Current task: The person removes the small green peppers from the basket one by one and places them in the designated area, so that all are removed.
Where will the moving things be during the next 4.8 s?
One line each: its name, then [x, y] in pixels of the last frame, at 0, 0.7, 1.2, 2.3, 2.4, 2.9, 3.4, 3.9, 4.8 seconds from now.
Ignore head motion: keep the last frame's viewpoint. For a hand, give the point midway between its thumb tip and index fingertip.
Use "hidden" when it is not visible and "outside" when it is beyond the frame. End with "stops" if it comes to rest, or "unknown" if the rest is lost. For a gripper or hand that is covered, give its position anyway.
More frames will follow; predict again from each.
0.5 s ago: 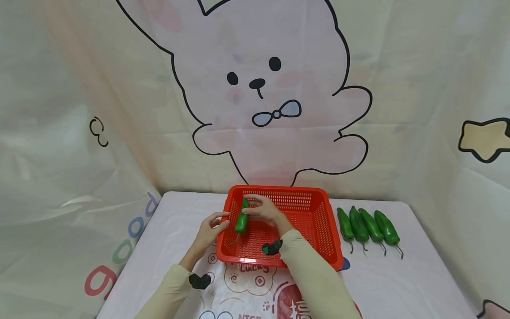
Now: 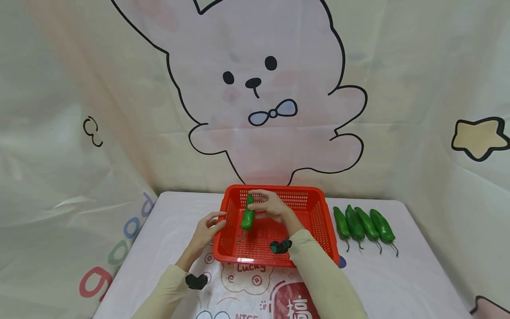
small green pepper: [249, 215] [257, 207] [266, 202] [288, 204] [292, 205] [312, 206] [339, 213] [359, 224] [395, 232]
right hand: [252, 201] [261, 193] [271, 188] [292, 189] [297, 190] [319, 192] [348, 199] [367, 211] [401, 219]

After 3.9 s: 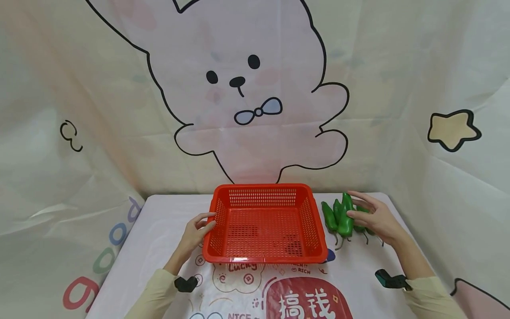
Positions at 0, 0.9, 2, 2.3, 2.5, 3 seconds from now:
small green pepper: [346, 217] [379, 222] [388, 215] [387, 213] [387, 214] [383, 217]
right hand: [353, 204] [385, 210] [392, 205] [390, 205] [390, 206] [386, 209]

